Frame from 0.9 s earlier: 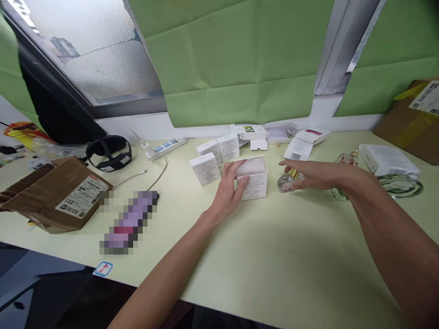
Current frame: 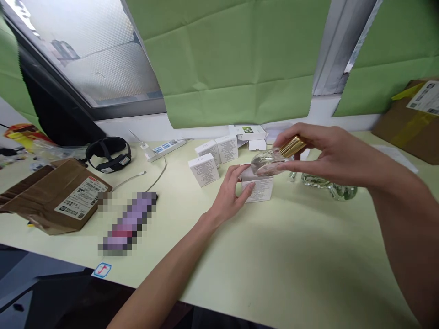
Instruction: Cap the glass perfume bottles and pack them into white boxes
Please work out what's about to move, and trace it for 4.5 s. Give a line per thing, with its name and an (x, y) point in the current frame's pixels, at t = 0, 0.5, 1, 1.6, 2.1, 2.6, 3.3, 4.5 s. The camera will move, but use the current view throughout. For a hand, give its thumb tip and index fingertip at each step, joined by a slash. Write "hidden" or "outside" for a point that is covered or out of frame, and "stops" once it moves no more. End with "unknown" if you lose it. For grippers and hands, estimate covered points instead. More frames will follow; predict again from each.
pink glass perfume bottle with gold cap: (271, 160) (258, 170) (257, 173) (256, 176) (257, 176) (257, 176) (257, 175) hidden
left hand: (252, 186)/(250, 166) (255, 187)/(252, 166) (254, 185)/(253, 169) (253, 184)/(255, 171) (251, 184)/(255, 168) (252, 184)/(258, 176) (250, 183)/(247, 166) (249, 180)/(251, 176)
right hand: (281, 168)/(278, 151) (266, 175)/(261, 164) (262, 178)/(261, 172) (259, 183)/(258, 188) (275, 163)/(265, 160) (275, 177)/(271, 178) (269, 167)/(264, 169) (266, 173)/(258, 174)

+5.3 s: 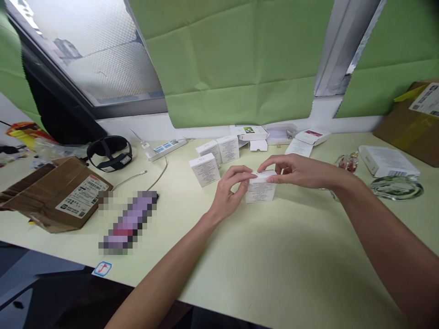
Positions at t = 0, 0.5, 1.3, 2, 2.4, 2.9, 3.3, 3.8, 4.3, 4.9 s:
white box with printed text: (261, 187) (260, 187) (262, 187) (263, 189) (264, 188) (263, 188) (261, 188) (238, 155) (228, 156) (227, 157)
left hand: (248, 180)/(258, 179) (246, 181)/(259, 181) (255, 190)/(262, 177) (256, 189)/(267, 178) (256, 190)/(266, 179) (254, 190)/(263, 174) (261, 187)/(267, 171) (239, 147)/(243, 136) (230, 149)/(232, 144) (241, 155)/(243, 139)

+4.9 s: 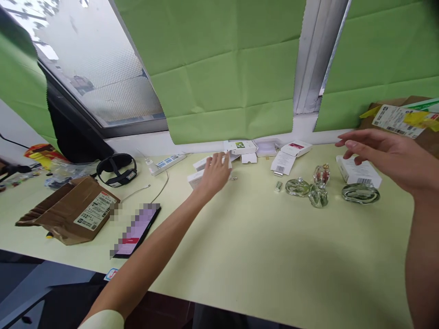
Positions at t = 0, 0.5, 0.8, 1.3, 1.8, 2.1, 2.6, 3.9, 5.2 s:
white box with yellow flower picture: (283, 163) (283, 163) (283, 163) (283, 163) (283, 163) (287, 157) (275, 153) (262, 190) (262, 185)
clear perfume cap: (279, 186) (277, 186) (277, 186) (276, 185) (254, 164) (235, 174) stops
left hand: (231, 170)/(233, 156) (292, 191)/(289, 181) (293, 191)/(290, 181) (283, 192)/(283, 184) (273, 171)/(271, 161) (293, 170)/(279, 155) (270, 149)/(260, 146) (248, 194)/(248, 185) (244, 192)/(240, 179)
right hand: (345, 146)/(339, 140) (383, 153)/(388, 142) (371, 143)/(375, 132) (357, 129)/(362, 116) (387, 125)/(399, 110) (388, 122)/(398, 107) (380, 121)/(386, 107) (272, 190)/(267, 185) (270, 193)/(277, 179)

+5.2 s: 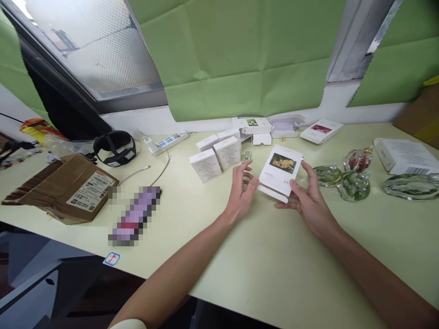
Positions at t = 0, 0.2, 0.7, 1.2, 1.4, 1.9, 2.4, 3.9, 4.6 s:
white box with yellow flower picture: (281, 171) (283, 169) (275, 168) (278, 166) (278, 167) (278, 166) (276, 166) (268, 173) (267, 173)
left hand: (258, 178)/(253, 163) (270, 186)/(260, 163) (267, 183)/(264, 165) (269, 186)/(268, 167) (270, 186)/(271, 169) (271, 187)/(273, 172) (271, 187)/(272, 173) (265, 184)/(266, 176) (246, 167)/(245, 161)
right hand: (292, 181)/(299, 164) (296, 180)/(294, 170) (284, 194)/(284, 171) (285, 193)/(283, 173) (286, 192)/(284, 172) (286, 192)/(283, 173) (287, 190)/(282, 172) (296, 186)/(292, 180) (351, 179)/(340, 153)

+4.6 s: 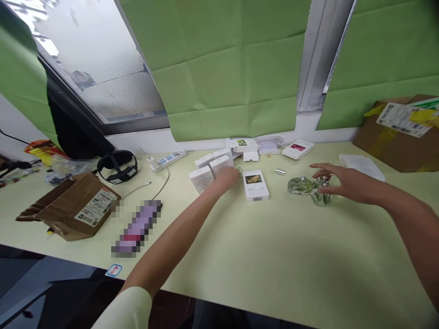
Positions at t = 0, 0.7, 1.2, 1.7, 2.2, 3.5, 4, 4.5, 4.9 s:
oval green glass perfume bottle: (300, 186) (295, 193) (280, 199) (279, 200) (277, 204) stops
small silver spray nozzle: (238, 176) (240, 175) (250, 179) (275, 186) (281, 192) (288, 197) (282, 196) stops
left hand: (238, 180)/(237, 175) (236, 182)/(237, 185) (252, 180)/(251, 179) (281, 192)/(284, 189) (284, 197)/(294, 193) (289, 201)/(293, 194) (279, 210)/(273, 203) (285, 195)/(286, 192) (281, 196)/(286, 201)
right hand: (318, 187)/(309, 167) (298, 192)/(286, 179) (272, 210)/(281, 180) (279, 210)/(279, 180) (293, 198)/(295, 182) (294, 201)/(292, 197) (288, 201)/(287, 197) (285, 201)/(286, 196) (283, 205)/(286, 195)

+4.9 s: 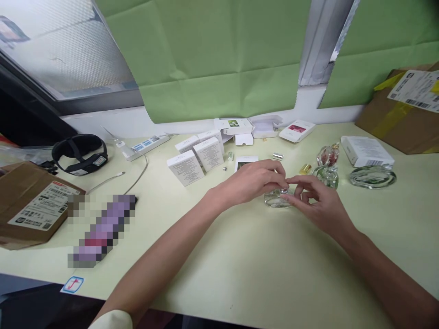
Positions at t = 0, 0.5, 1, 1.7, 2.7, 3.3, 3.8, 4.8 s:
oval green glass perfume bottle: (279, 198) (278, 197) (279, 195) (279, 197) (277, 192) stops
clear perfume cap: (229, 156) (229, 156) (229, 156) (229, 156) hidden (240, 141) (283, 170) (279, 178)
small silver spray nozzle: (283, 190) (283, 189) (281, 187) hidden (278, 183) (278, 181) hidden hidden
left hand: (282, 186)/(288, 192) (277, 186)/(283, 189) (271, 205)/(287, 180) (276, 209)/(285, 180) (230, 160)/(232, 160) (246, 146)/(248, 143) (291, 172)/(287, 176) (255, 162)/(251, 151)
right hand: (283, 197)/(287, 184) (284, 200)/(282, 187) (285, 199)/(281, 186) (284, 197)/(278, 186) (278, 196)/(283, 171) (278, 195)/(283, 170) (278, 195)/(285, 169) (282, 197)/(278, 174)

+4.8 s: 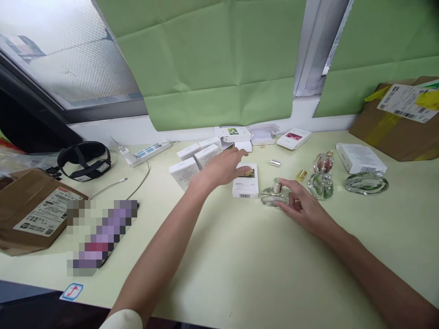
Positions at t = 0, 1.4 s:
white box with yellow flower picture: (246, 182) (241, 172)
left hand: (253, 169)/(250, 158) (245, 178)/(254, 155)

